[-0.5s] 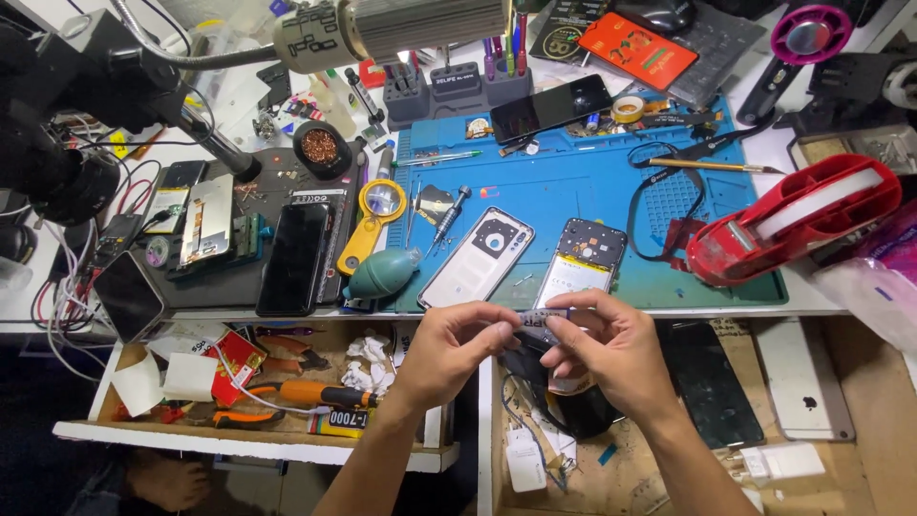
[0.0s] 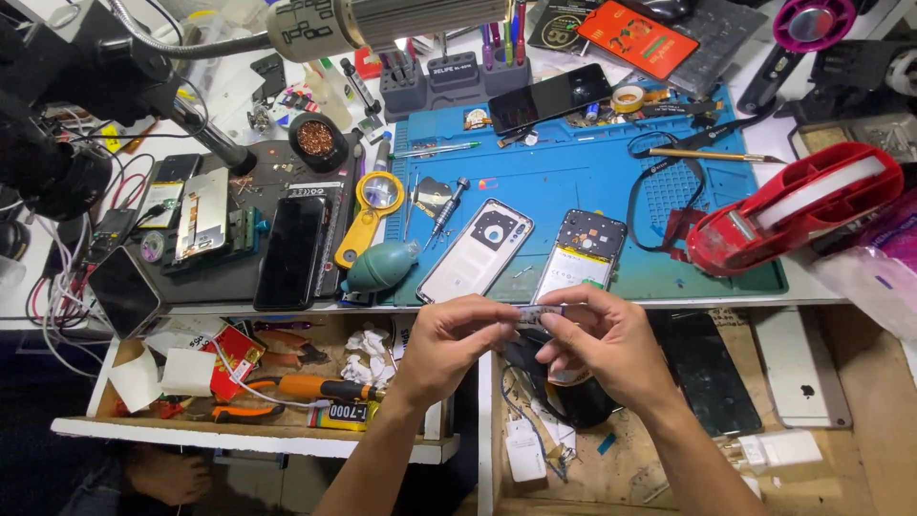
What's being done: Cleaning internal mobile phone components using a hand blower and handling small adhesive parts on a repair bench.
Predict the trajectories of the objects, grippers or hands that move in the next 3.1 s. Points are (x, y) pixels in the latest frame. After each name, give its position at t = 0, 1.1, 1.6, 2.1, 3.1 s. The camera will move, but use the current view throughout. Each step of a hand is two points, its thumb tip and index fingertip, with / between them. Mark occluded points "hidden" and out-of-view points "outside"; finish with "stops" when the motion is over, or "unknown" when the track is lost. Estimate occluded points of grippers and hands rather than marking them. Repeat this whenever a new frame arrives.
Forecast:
small printed razor blade packet: (536, 312) (531, 330) (529, 335) (533, 326) (541, 334)
left hand: (514, 330)/(524, 311) (517, 346)/(525, 324) (516, 350)/(532, 336) (516, 350)/(521, 331) (525, 354)/(525, 334)
right hand: (548, 322)/(541, 305) (543, 324)/(538, 308) (542, 329)/(533, 303) (542, 333)/(542, 298) (546, 340)/(541, 338)

